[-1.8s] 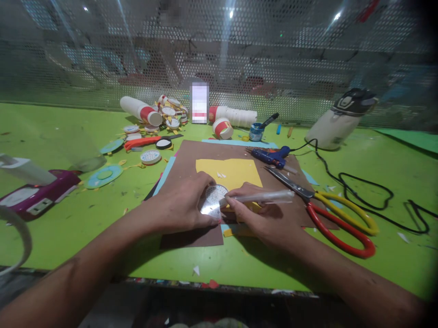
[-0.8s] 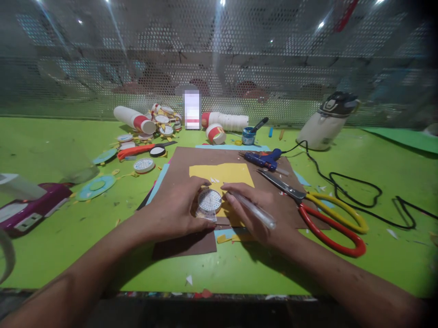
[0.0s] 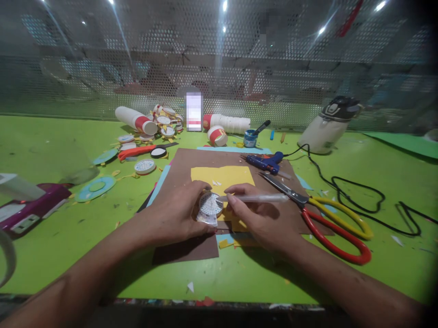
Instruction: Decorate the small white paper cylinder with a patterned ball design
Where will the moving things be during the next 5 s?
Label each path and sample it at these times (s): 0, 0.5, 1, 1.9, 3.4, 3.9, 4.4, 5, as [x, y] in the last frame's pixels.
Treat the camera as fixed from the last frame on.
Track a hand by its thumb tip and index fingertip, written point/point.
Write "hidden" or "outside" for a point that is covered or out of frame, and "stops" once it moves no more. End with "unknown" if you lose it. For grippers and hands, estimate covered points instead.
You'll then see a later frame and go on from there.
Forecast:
translucent white pen: [253, 199] [252, 198] [252, 198] [250, 200] [247, 208] [249, 209] [251, 211] [256, 204]
clear plastic protractor: [208, 213] [208, 214] [208, 214] [208, 214] [208, 214] [208, 214] [208, 214] [196, 206]
left hand: [221, 226]/[211, 200] [221, 226]/[211, 199] [221, 226]/[211, 198] [220, 226]/[212, 197] [216, 228]/[210, 199] [217, 228]/[210, 198] [218, 227]/[210, 198] [204, 220]/[201, 185]
right hand: [228, 196]/[224, 198] [227, 197]/[224, 200] [228, 196]/[224, 201] [224, 199]/[222, 204] [225, 207]/[219, 209] [226, 208]/[222, 214] [226, 210]/[223, 216] [234, 198]/[225, 192]

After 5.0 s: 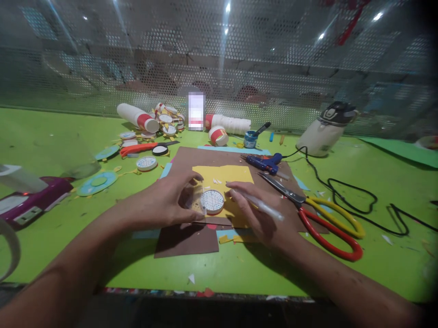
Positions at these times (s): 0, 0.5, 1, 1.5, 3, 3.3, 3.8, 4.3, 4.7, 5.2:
translucent white pen: [256, 201] [254, 200] [249, 199] [247, 200] [247, 205] [247, 205] [250, 210] [253, 212] [266, 198] [252, 205]
clear plastic protractor: [198, 202] [203, 209] [206, 209] [206, 211] [207, 210] [207, 210] [206, 210] [207, 210] [203, 206] [197, 209]
left hand: [205, 216]/[203, 183] [212, 222]/[208, 188] [213, 223]/[210, 189] [213, 222]/[210, 193] [212, 221]/[210, 195] [212, 221]/[210, 194] [213, 221]/[209, 196] [214, 221]/[209, 196] [210, 220]/[206, 185] [203, 222]/[202, 184]
right hand: [235, 195]/[226, 189] [229, 195]/[223, 197] [225, 198]/[219, 200] [223, 199]/[218, 202] [224, 203]/[217, 202] [224, 204]/[218, 204] [226, 207]/[219, 214] [226, 208]/[220, 219] [239, 191]/[232, 191] [233, 198]/[224, 192]

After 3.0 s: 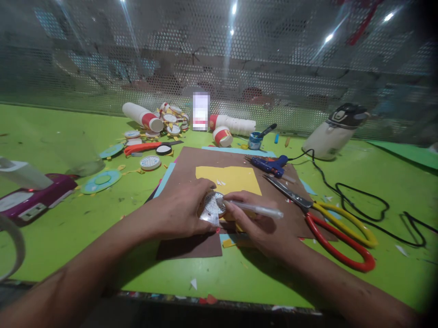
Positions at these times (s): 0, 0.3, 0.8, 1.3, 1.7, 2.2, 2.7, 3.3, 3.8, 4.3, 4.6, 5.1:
translucent white pen: [252, 209] [253, 208] [255, 214] [258, 216] [273, 202] [258, 209] [256, 210] [265, 206] [254, 208] stops
clear plastic protractor: [210, 212] [210, 212] [210, 212] [210, 212] [206, 208] [200, 211] [205, 214] [198, 214] [203, 214] stops
left hand: [216, 224]/[213, 196] [215, 223]/[213, 196] [216, 224]/[212, 198] [217, 224]/[212, 198] [213, 222]/[210, 186] [206, 224]/[206, 185] [212, 230]/[210, 192] [205, 230]/[207, 192] [206, 231]/[207, 200] [209, 231]/[209, 200] stops
right hand: [228, 205]/[221, 205] [228, 206]/[222, 206] [230, 210]/[223, 217] [230, 211]/[224, 222] [244, 194]/[237, 194] [238, 201]/[229, 194] [236, 202]/[227, 197] [238, 201]/[230, 195] [232, 202]/[224, 203] [234, 201]/[229, 205] [233, 201]/[228, 205] [230, 202]/[225, 206]

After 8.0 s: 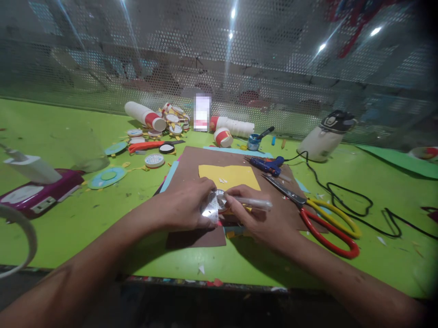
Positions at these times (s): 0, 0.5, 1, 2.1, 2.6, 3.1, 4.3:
small white patterned paper cylinder: [218, 201] [218, 201] [218, 201] [218, 201] [218, 201] [218, 202] [223, 175]
translucent white pen: [245, 201] [247, 206] [252, 213] [266, 179] [272, 175] [268, 180] [267, 183]
clear plastic protractor: [210, 210] [210, 209] [210, 209] [185, 183] [184, 181] hidden hidden
left hand: [215, 222]/[214, 200] [215, 222]/[213, 202] [217, 221]/[215, 199] [189, 191]/[192, 170] [182, 176]/[182, 165] [218, 193]/[213, 172] [234, 183]/[230, 172]
right hand: [227, 199]/[223, 204] [228, 203]/[223, 205] [233, 209]/[226, 213] [257, 180]/[253, 167] [268, 170]/[263, 163] [259, 179]/[261, 168] [282, 160]/[285, 154]

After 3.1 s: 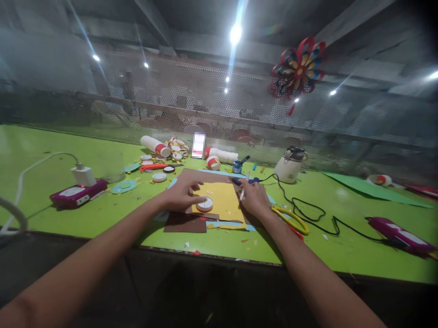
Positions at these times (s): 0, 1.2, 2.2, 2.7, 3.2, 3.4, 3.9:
small white patterned paper cylinder: [204, 204] [208, 183] [196, 174] [199, 173] [206, 179] [209, 178] [213, 176]
scissors with red and yellow handles: [277, 213] [277, 213] [284, 208] [226, 172] [225, 180] [228, 179] [234, 175]
left hand: [204, 197]/[203, 185] [215, 189]/[214, 184] [196, 165]/[199, 166] [206, 173]/[204, 170] [214, 177]/[213, 174] [209, 180]/[216, 172] [213, 191]/[217, 168]
right hand: [237, 191]/[238, 183] [253, 178]/[256, 174] [281, 209]/[279, 200] [218, 174]/[217, 170] [212, 181]/[217, 177] [214, 181]/[220, 175] [221, 176]/[224, 173]

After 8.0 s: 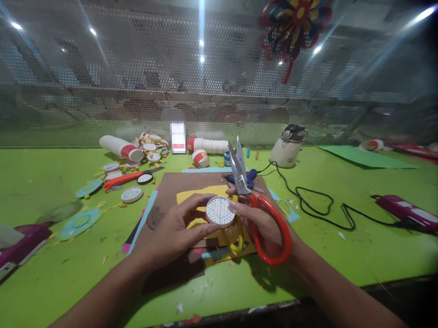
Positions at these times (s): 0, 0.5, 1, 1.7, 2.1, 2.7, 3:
small white patterned paper cylinder: [220, 211] [219, 214] [210, 214] [204, 208] [181, 192] [128, 182] [130, 182]
scissors with red and yellow handles: [248, 195] [248, 198] [245, 199] [246, 203] [243, 209] [231, 232] [229, 230]
left hand: [219, 226]/[219, 200] [217, 228]/[218, 202] [215, 231]/[208, 202] [207, 220]/[208, 196] [181, 203]/[187, 176] [117, 210]/[139, 154] [122, 209]/[138, 154]
right hand: [231, 202]/[230, 193] [231, 204]/[228, 194] [230, 206]/[226, 197] [230, 208]/[225, 199] [234, 221]/[222, 209] [222, 254]/[218, 227] [223, 259]/[215, 225]

